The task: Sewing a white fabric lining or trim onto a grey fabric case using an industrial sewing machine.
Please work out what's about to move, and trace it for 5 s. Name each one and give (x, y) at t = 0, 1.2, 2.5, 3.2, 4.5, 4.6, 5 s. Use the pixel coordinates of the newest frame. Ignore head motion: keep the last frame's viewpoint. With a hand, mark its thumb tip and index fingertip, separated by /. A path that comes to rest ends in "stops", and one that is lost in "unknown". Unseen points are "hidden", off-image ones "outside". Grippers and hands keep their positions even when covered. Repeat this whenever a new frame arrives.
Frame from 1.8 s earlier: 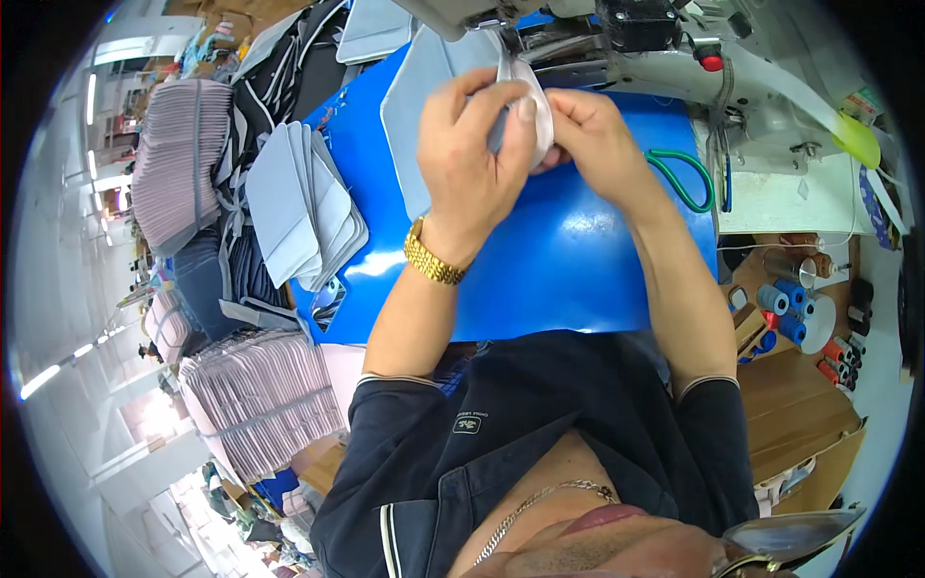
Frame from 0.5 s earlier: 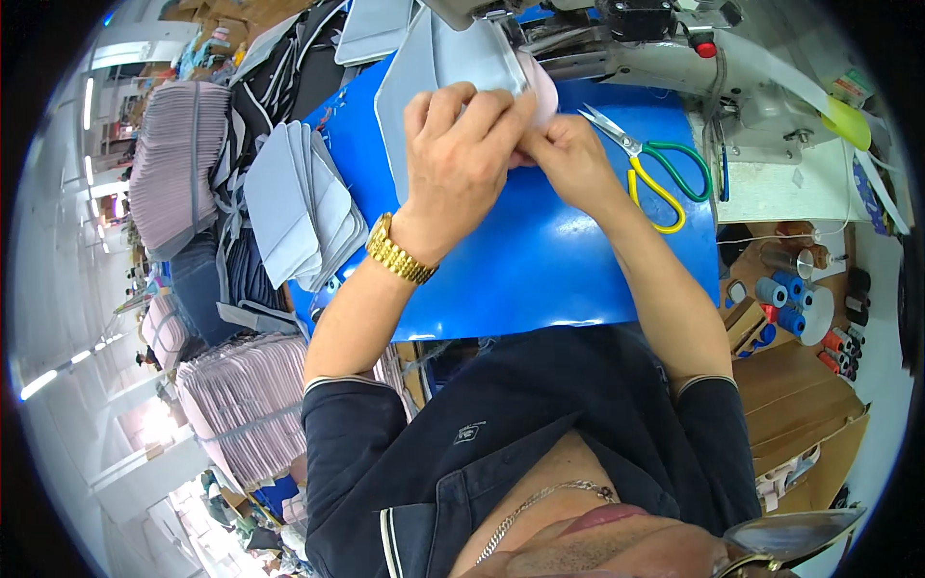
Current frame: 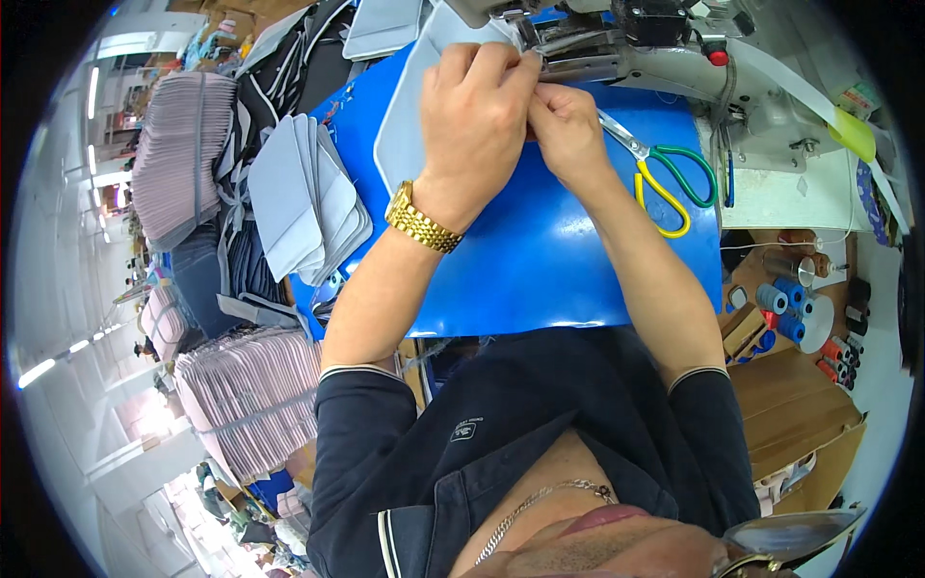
grey and pink zippered fabric case: (441, 79) (517, 182) (533, 169) (520, 116) (479, 77) (476, 77) (472, 51)
left hand: (525, 84)/(537, 60) (526, 332)/(550, 282) (585, 275)/(595, 247) (553, 170)/(561, 153) (521, 154)/(542, 115) (531, 147)/(551, 114) (530, 89)/(543, 68)
right hand: (515, 88)/(509, 118) (558, 119)/(549, 94) (552, 110)/(538, 75) (551, 111)/(538, 78) (524, 161)/(528, 184) (530, 160)/(526, 185) (511, 123)/(525, 139)

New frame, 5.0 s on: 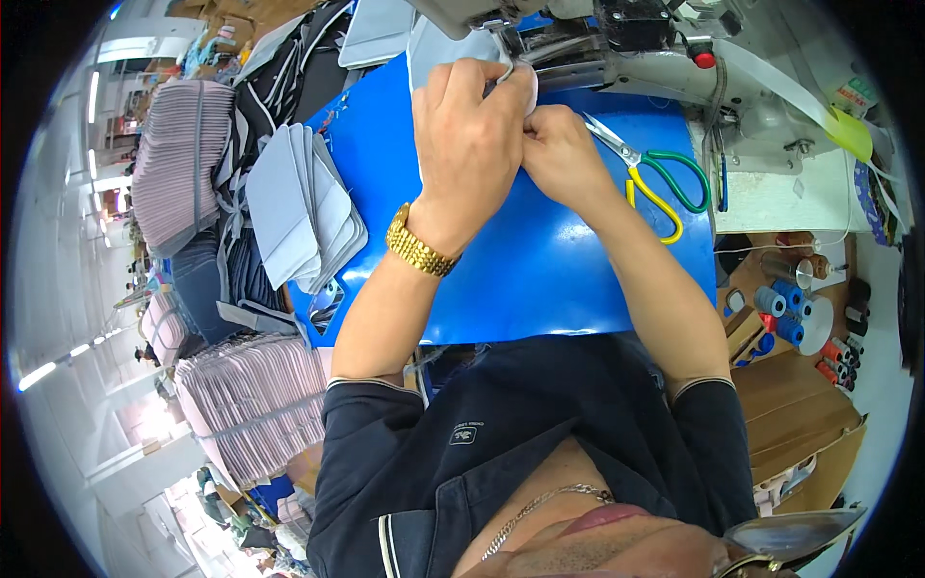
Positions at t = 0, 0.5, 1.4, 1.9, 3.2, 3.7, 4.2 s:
grey and pink zippered fabric case: (460, 61) (444, 76) (483, 190) (490, 152) (450, 80) (458, 82) (428, 96)
left hand: (517, 98)/(529, 76) (488, 122)/(503, 79) (524, 89)/(518, 72) (511, 127)/(525, 93) (513, 119)/(496, 92) (488, 140)/(512, 102) (511, 100)/(526, 78)
right hand: (500, 132)/(516, 147) (492, 109)/(472, 145) (517, 111)/(533, 141) (541, 167)/(568, 173) (496, 134)/(480, 141) (500, 131)/(479, 162) (495, 111)/(477, 139)

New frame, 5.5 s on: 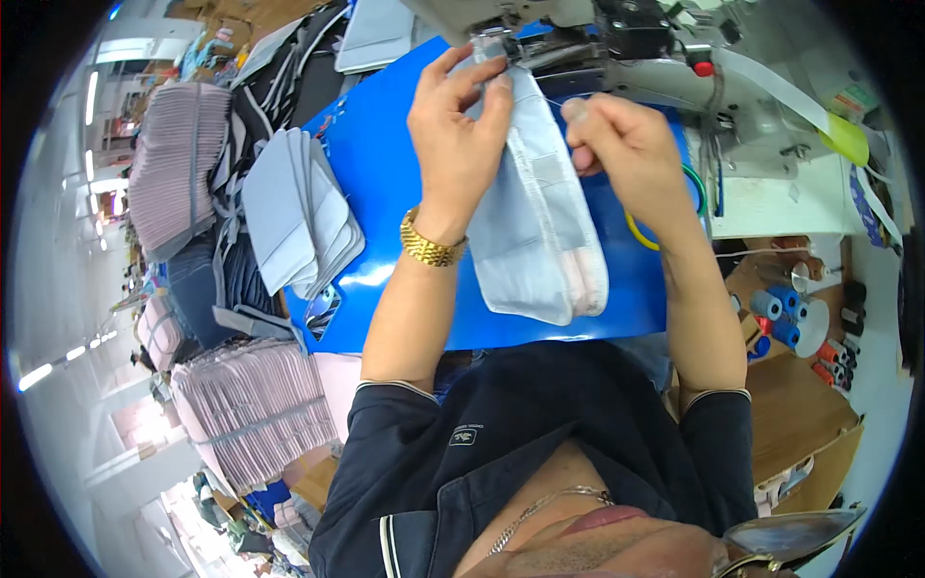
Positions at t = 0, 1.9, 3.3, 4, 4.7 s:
grey and pink zippered fabric case: (532, 202) (498, 124) (380, 117) (316, 133) hidden
left hand: (504, 83)/(500, 61) (528, 71)/(509, 95) (366, 161)/(365, 164) (248, 205)/(262, 178) (512, 142)/(505, 121)

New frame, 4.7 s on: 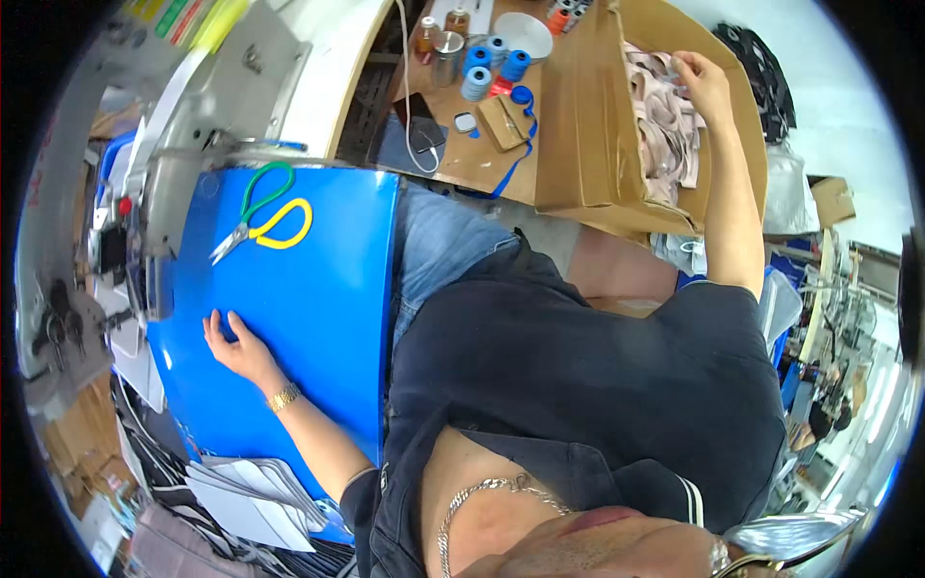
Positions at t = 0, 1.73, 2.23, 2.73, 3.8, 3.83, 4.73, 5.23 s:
pink zipper strip loop: (665, 116) hidden (555, 129) (452, 252) (320, 397) (315, 399) (207, 386) (253, 327)
left hand: (229, 313)/(215, 311) (263, 285)/(240, 278) (557, 184)/(520, 116) (364, 289)/(358, 266) (374, 382)/(349, 385) (364, 386)/(337, 391) (204, 417)/(168, 439) (232, 401)/(204, 404)

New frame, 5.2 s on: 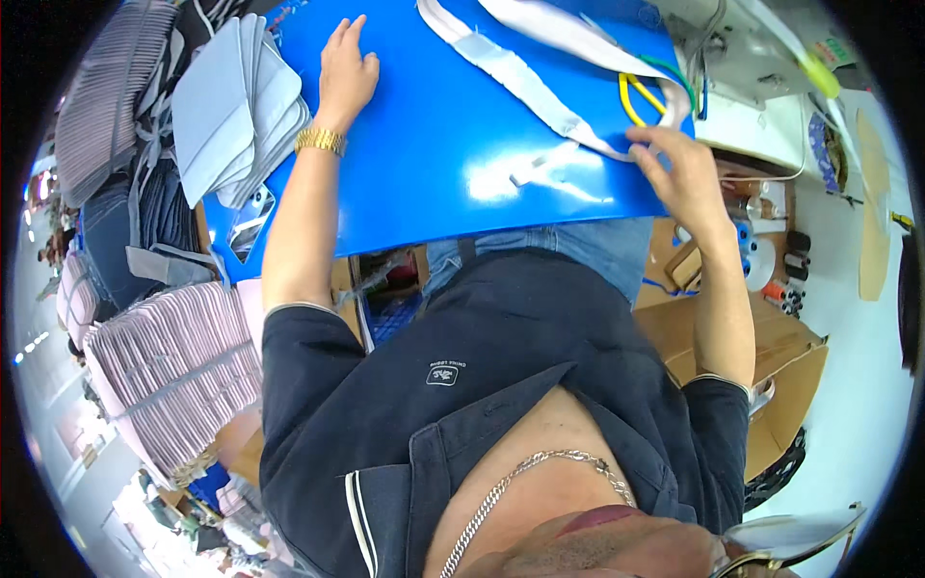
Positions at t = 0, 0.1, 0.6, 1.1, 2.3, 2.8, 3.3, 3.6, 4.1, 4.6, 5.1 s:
pink zipper strip loop: (564, 79) (561, 86) (527, 43) (551, 68) (601, 134) (585, 125) (575, 123) (569, 127) (558, 124) stops
grey fabric lining panel: (211, 108) (211, 108) (212, 117) (365, 129) (437, 190) (433, 193) (428, 193) (422, 193) stops
left hand: (372, 49)/(362, 14) (374, 69)/(364, 40) (251, 155)/(244, 146) (472, 157)/(476, 146) (506, 163)/(500, 155) (505, 169)/(501, 160) (502, 159)/(499, 144) (498, 164)/(495, 145) (491, 163)/(488, 148) stops
right hand: (636, 146)/(634, 130) (617, 145)/(622, 124) (533, 108)/(528, 111) (533, 113)/(522, 120) (502, 187)/(515, 184) (514, 190)/(517, 170) (518, 188)/(516, 166) (510, 188)/(509, 167) (505, 184)/(500, 167) (506, 185)/(501, 170) (505, 179)/(505, 172)

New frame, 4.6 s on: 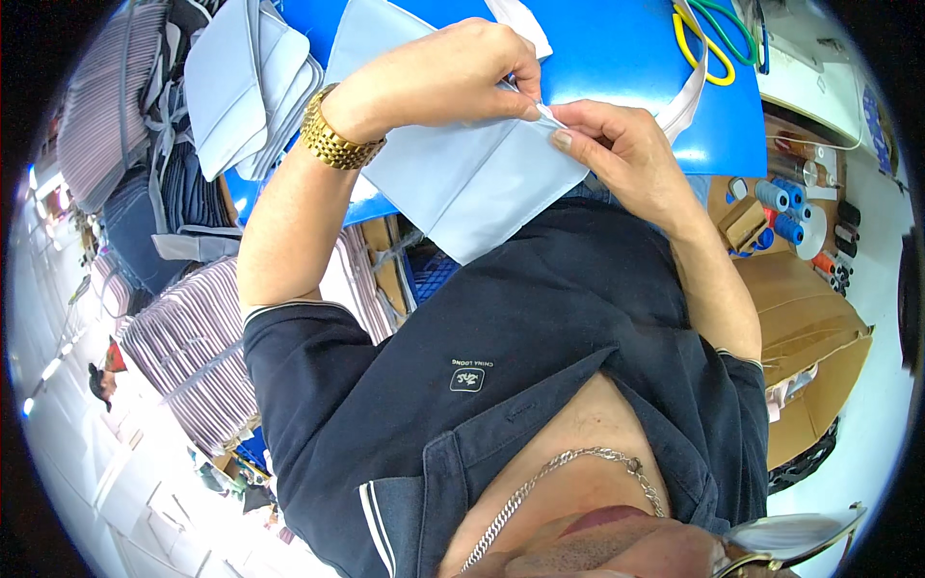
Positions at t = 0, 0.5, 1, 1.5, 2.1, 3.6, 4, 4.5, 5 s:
pink zipper strip loop: (607, 69) (606, 65) outside outside (733, 78) outside outside outside outside
grey fabric lining panel: (454, 142) (456, 139) (440, 127) (513, 44) outside outside outside outside outside
left hand: (533, 110)/(521, 95) (538, 108)/(523, 93) (428, 25)/(412, 30) outside outside outside outside outside (543, 18)/outside
right hand: (554, 136)/(547, 118) (553, 129)/(552, 121) (580, 108)/(575, 98) (651, 53)/(642, 47) outside outside outside outside outside

